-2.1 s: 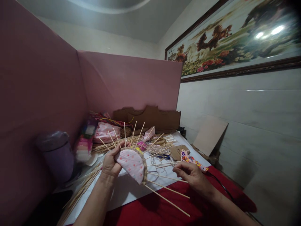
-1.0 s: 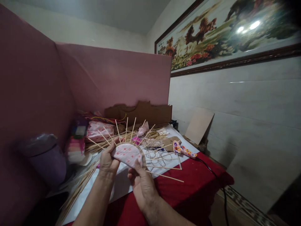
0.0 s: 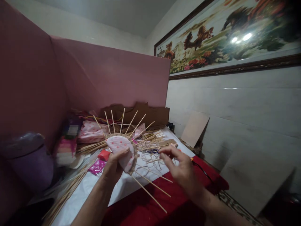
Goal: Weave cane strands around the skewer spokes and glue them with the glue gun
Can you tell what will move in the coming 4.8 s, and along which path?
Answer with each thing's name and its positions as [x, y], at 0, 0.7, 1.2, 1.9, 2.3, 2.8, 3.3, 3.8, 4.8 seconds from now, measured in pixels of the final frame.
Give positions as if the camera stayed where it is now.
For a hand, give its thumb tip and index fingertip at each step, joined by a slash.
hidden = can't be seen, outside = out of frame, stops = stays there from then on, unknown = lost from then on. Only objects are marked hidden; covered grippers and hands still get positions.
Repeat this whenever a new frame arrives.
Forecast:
thin cane weaving strand: [150, 160] [147, 155] [150, 157] [151, 157] [152, 157] [152, 157] [155, 151] [160, 140] [157, 153]
right hand: [159, 157]/[158, 159] [155, 155]/[150, 149] [155, 154]/[153, 158] [156, 154]/[154, 158] [156, 155]/[155, 157] [157, 153]/[155, 157] [162, 150]/[160, 153] [170, 138]/[170, 139] [166, 151]/[165, 154]

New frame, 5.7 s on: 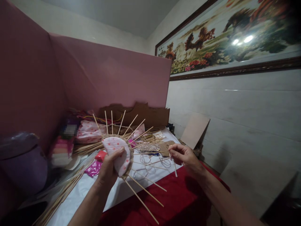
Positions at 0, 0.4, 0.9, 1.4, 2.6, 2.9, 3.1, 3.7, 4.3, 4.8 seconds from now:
thin cane weaving strand: [159, 153] [156, 157] [151, 162] [151, 163] [150, 162] [149, 162] [149, 161] [151, 158] [149, 163] [149, 163]
right hand: [170, 150]/[169, 151] [166, 156]/[165, 158] [157, 163]/[158, 165] [155, 165]/[155, 165] [154, 164]/[153, 167] [154, 162]/[153, 165] [154, 161]/[150, 157] [154, 158]/[155, 156] [180, 154]/[179, 149] [178, 157]/[176, 152]

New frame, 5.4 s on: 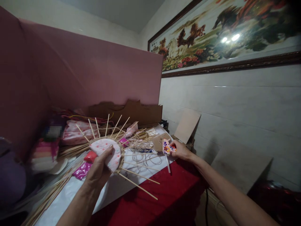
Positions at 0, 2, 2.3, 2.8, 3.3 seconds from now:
pink semicircular base with skewer spokes: [108, 153] [134, 143] [109, 155] [107, 163] [107, 164]
floral patterned glue gun: [169, 148] [196, 140] [182, 146] [149, 155] [147, 158]
left hand: [114, 149]/[114, 145] [138, 138]/[138, 137] [114, 150]/[114, 148] [113, 158]/[114, 156] [113, 157]/[115, 155]
right hand: [171, 153]/[170, 147] [188, 142]/[189, 146] [174, 150]/[176, 162] [145, 160]/[152, 172] [144, 163]/[147, 172]

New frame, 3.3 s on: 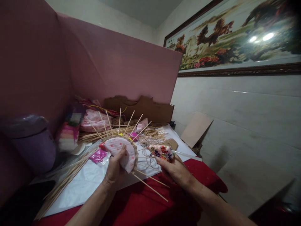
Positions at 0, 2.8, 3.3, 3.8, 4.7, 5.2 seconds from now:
floral patterned glue gun: [162, 153] [162, 152] [161, 151] [163, 151] [177, 147] [176, 152]
left hand: [128, 147]/[129, 146] [128, 147]/[128, 145] [127, 147]/[128, 145] [127, 147]/[128, 145] [121, 145]/[120, 142] [123, 145]/[123, 143]
right hand: [158, 157]/[160, 165] [158, 157]/[162, 167] [159, 157]/[161, 167] [158, 156]/[163, 168] [178, 151]/[177, 148] [171, 146]/[167, 145]

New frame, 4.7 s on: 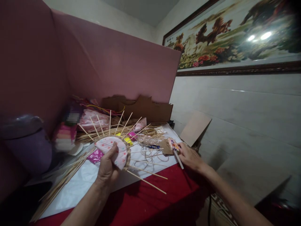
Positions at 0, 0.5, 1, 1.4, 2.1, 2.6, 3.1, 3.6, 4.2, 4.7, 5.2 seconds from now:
floral patterned glue gun: [174, 146] [175, 152] stops
thin cane weaving strand: [149, 156] [149, 156] [145, 151] stops
left hand: [119, 145]/[118, 142] [121, 145]/[121, 143] [122, 145]/[123, 144] [122, 146]/[124, 143] [124, 146]/[124, 144] [123, 146]/[126, 144] [123, 145]/[125, 144] [123, 145]/[126, 143] [122, 145]/[125, 143] [122, 145]/[124, 142] [120, 145]/[121, 142]
right hand: [177, 150]/[175, 148] [169, 145]/[165, 144] [152, 151]/[149, 156] [151, 154]/[151, 155] [150, 155]/[150, 158] [149, 155]/[149, 158] [149, 155]/[149, 158] [149, 158]/[149, 158] [148, 158]/[149, 157] [147, 157]/[148, 158] [147, 155]/[145, 152]

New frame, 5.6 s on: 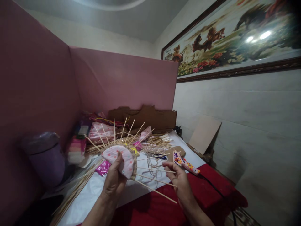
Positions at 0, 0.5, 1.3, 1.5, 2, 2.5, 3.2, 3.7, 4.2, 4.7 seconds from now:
thin cane weaving strand: [155, 164] [159, 170] [158, 172] [158, 170] [154, 165] [159, 165] [165, 162] [165, 164] [154, 166] [153, 167]
left hand: [124, 153]/[125, 151] [121, 152]/[121, 149] [130, 156]/[130, 150] [130, 156]/[130, 150] [131, 157]/[129, 150] [128, 156]/[127, 150] [125, 155]/[122, 149] stops
right hand: [164, 166]/[163, 164] [170, 171]/[167, 175] [163, 172]/[165, 177] [166, 170]/[168, 177] [159, 172]/[160, 165] [169, 170]/[169, 165] [177, 171]/[174, 171] [171, 172]/[170, 172] [158, 178]/[158, 175] [156, 178]/[155, 177]

